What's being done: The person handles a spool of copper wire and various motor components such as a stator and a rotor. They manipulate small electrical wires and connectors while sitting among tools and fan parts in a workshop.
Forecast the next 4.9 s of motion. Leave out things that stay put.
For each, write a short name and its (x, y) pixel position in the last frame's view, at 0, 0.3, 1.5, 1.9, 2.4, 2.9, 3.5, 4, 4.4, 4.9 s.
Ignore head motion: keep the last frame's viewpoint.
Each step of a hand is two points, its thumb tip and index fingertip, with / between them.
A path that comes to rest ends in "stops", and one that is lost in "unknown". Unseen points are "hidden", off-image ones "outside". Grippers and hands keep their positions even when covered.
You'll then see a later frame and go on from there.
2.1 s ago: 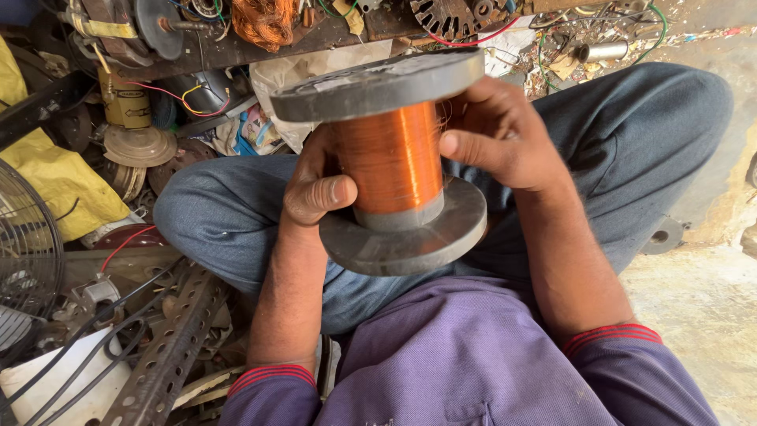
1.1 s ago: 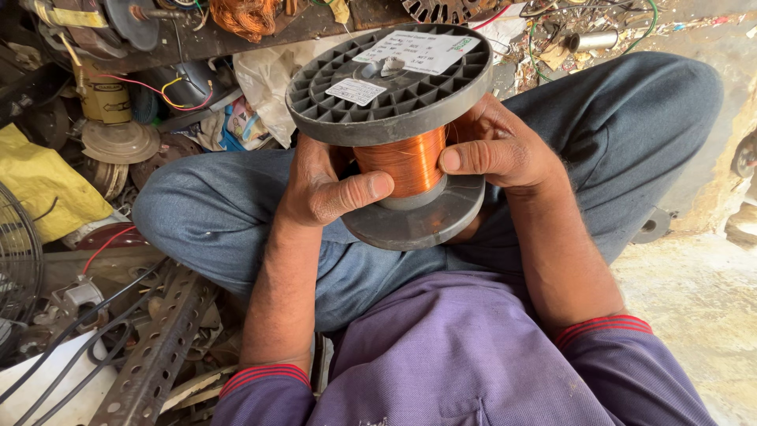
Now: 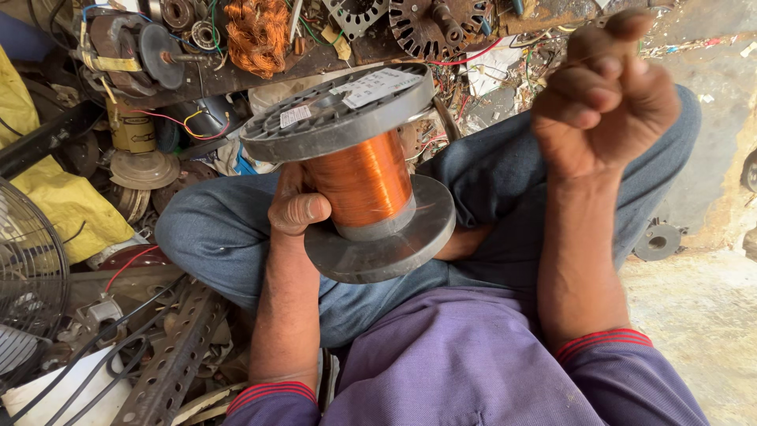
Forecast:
grey spool of copper wire: (357, 175) (342, 172) (248, 118) (316, 135) (560, 186) (493, 234) (286, 142) (349, 241) outside (116, 128)
left hand: (318, 203)/(332, 127) (300, 215)/(339, 109) (263, 168)/(219, 86) (327, 191)/(279, 97) (474, 245)/(471, 186) (455, 306)/(445, 216) (224, 238)/(246, 122) (354, 273)/(324, 222) outside (160, 218)/(155, 125)
right hand: (639, 60)/(640, 34) (650, 50)/(654, 15) outside (523, 287)/(567, 218) (621, 233)/(614, 220) (536, 269)/(558, 208) (467, 263)/(458, 262) outside outside (679, 293)/(687, 284)

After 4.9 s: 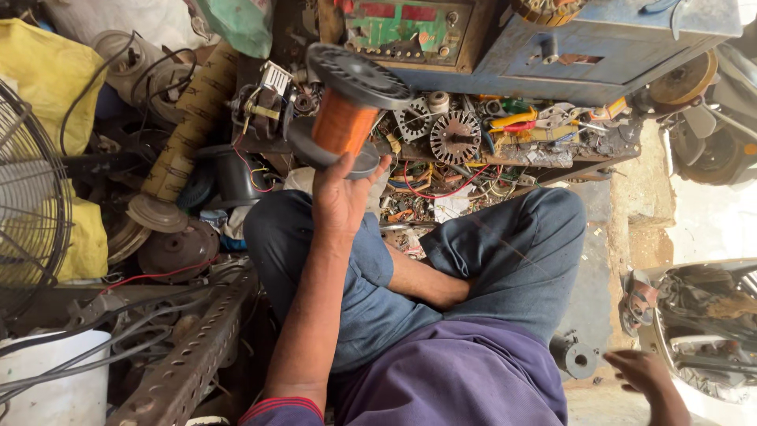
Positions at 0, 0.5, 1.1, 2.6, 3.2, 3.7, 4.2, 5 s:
grey spool of copper wire: (345, 116) (428, 175) (449, 228) (420, 203) (457, 256) (452, 253) (449, 281) (498, 321)
left hand: (346, 156)/(346, 126) (424, 207)/(418, 172) (411, 246)/(422, 184) (364, 201)/(393, 166) (431, 276)/(437, 223) (448, 283)/(426, 232) (470, 324)/(441, 285) (487, 362)/(473, 289)
right hand: (599, 345)/(602, 345) (448, 224)/(463, 191) (495, 213)/(498, 214) (461, 242)/(450, 245) (534, 240)/(527, 243) (450, 318)/(449, 327) (490, 291)/(482, 279) (593, 307)/(508, 258)

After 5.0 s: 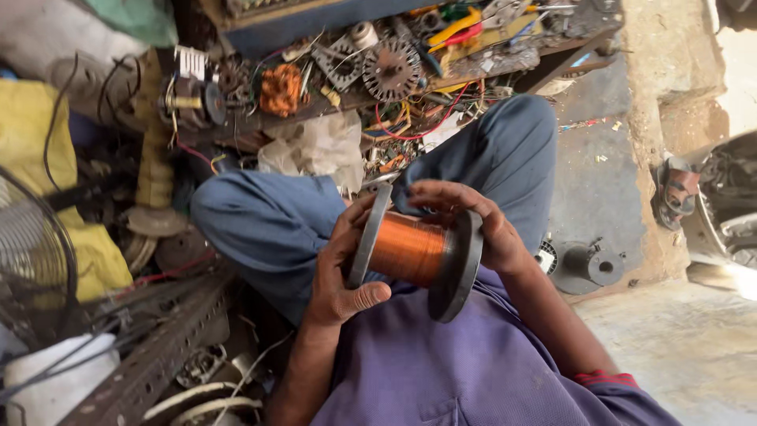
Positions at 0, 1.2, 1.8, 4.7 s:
grey spool of copper wire: (409, 250) (410, 236) (384, 220) hidden
left hand: (384, 292)/(387, 222) (400, 246)/(374, 205) (416, 289)/(334, 205) unknown
right hand: (502, 216)/(428, 183) (473, 195)/(421, 212) (441, 176)/(401, 189) (364, 191)/(354, 165)

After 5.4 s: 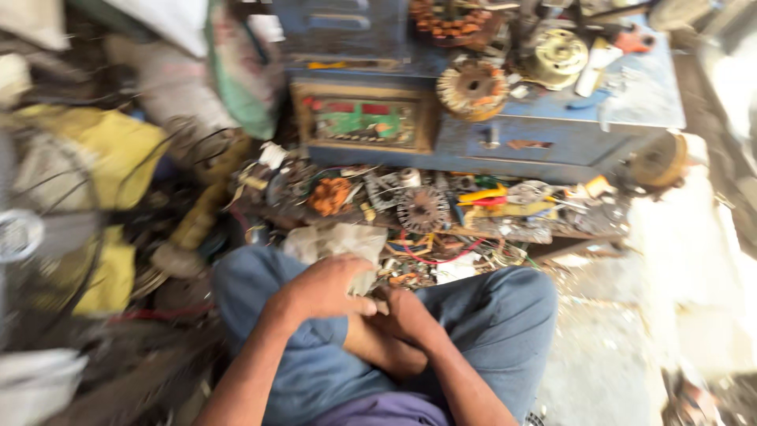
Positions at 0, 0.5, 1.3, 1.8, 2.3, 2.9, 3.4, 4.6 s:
left hand: (366, 308)/(370, 268) (396, 286)/(395, 262) (362, 287)/(370, 263) (364, 286)/(371, 269) (392, 256)/(405, 236) (400, 260)/(400, 283) (413, 309)/(431, 273) (400, 248)/(413, 276)
right hand: (371, 316)/(375, 297) (367, 326)/(375, 316) (346, 304)/(357, 279) (360, 301)/(358, 279) (394, 271)/(386, 246) (412, 288)/(387, 256) (426, 256)/(391, 245) (367, 296)/(374, 250)

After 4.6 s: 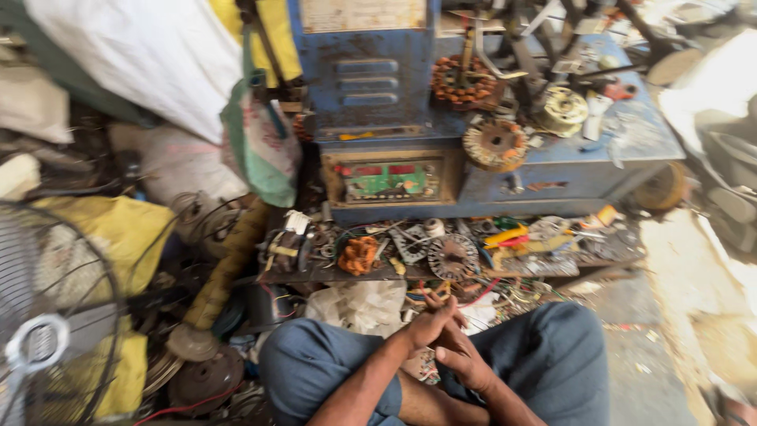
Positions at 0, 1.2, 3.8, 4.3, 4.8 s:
left hand: (451, 299)/(464, 324) (440, 311)/(421, 302) unknown
right hand: (439, 354)/(426, 305) (443, 337)/(444, 314) (415, 366)/(409, 353) (401, 348)/(398, 327) (412, 364)/(418, 347)

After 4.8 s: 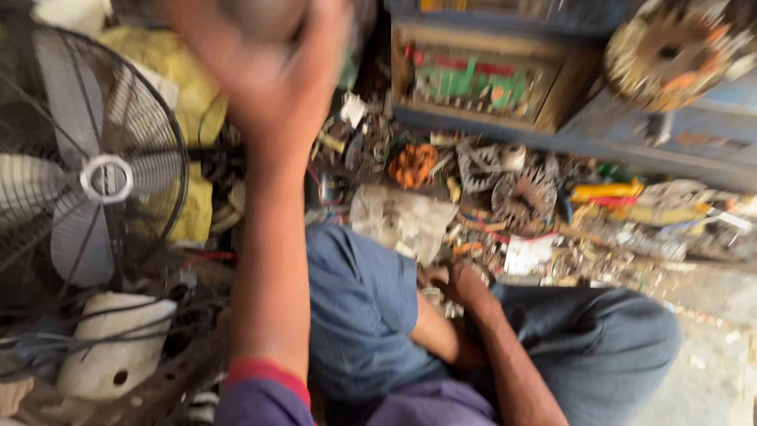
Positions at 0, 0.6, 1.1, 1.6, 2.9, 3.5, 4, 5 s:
round brown metal motor cover: (267, 17) (242, 180) (245, 204) (241, 209) (269, 197) (269, 197) hidden hidden
left hand: (304, 20)/outside (265, 194)/(219, 177) (293, 205)/(259, 193) (267, 199)/(248, 185) (449, 229)/(460, 211) (466, 259)/(471, 239) (457, 220)/(469, 216) (458, 239)/(463, 220)
right hand: (433, 284)/(447, 270) (439, 273)/(445, 249) (432, 271)/(424, 250) (444, 274)/(437, 261) (429, 284)/(438, 267) (434, 287)/(441, 270) (433, 219)/(436, 210) (433, 249)/(438, 245)

